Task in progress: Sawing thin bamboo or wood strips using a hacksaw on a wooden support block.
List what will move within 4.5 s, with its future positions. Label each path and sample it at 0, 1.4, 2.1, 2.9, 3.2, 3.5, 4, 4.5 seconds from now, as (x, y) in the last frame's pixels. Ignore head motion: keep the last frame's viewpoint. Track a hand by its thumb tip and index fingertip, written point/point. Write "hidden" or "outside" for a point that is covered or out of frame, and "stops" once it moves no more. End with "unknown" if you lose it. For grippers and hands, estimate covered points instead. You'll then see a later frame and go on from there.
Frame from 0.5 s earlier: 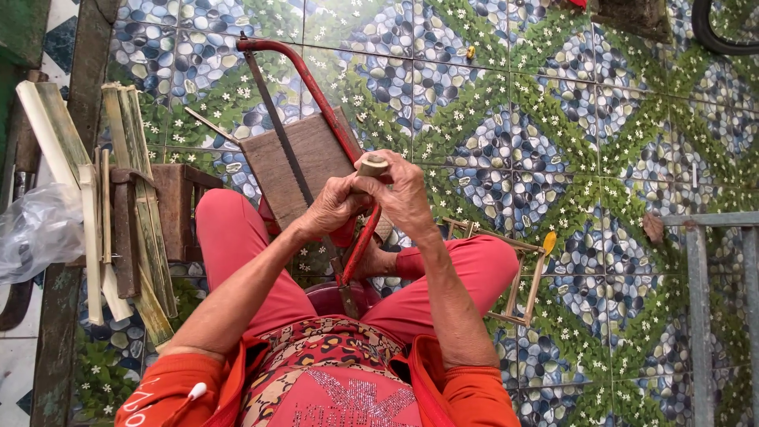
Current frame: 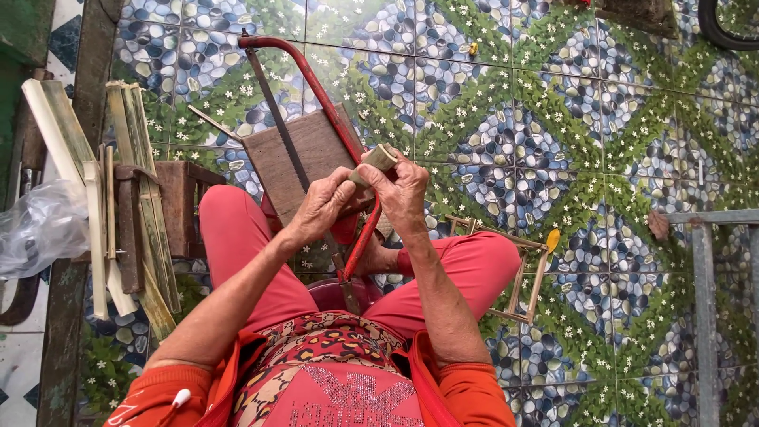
short green bamboo tube: (365, 173) (255, 180) (301, 165) (311, 160) (311, 161) (315, 160) (320, 163) (324, 161)
red-framed hacksaw: (336, 122) (352, 119) (412, 123) (414, 127) (418, 124) (425, 127) (422, 119) (426, 120)
left hand: (354, 184)/(362, 191) (271, 167)/(269, 170) (327, 154)/(322, 158) (339, 155)/(334, 155) (339, 156)/(335, 156) (343, 156)/(339, 156) stops
right hand: (360, 164)/(366, 157) (333, 263)/(335, 259) (386, 255)/(395, 242) (385, 253)/(393, 242) (385, 254)/(392, 244) (389, 254)/(396, 245) (392, 253)/(401, 242) (392, 252)/(402, 241)

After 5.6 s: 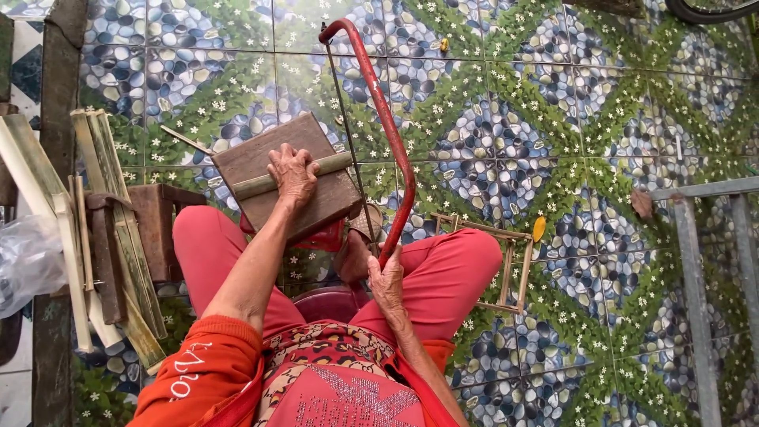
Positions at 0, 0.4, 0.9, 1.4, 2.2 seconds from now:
left hand: (318, 166)/(309, 166) (317, 166)/(312, 164) (316, 168)/(312, 168) (319, 158)/(311, 164) (319, 146)/(301, 127)

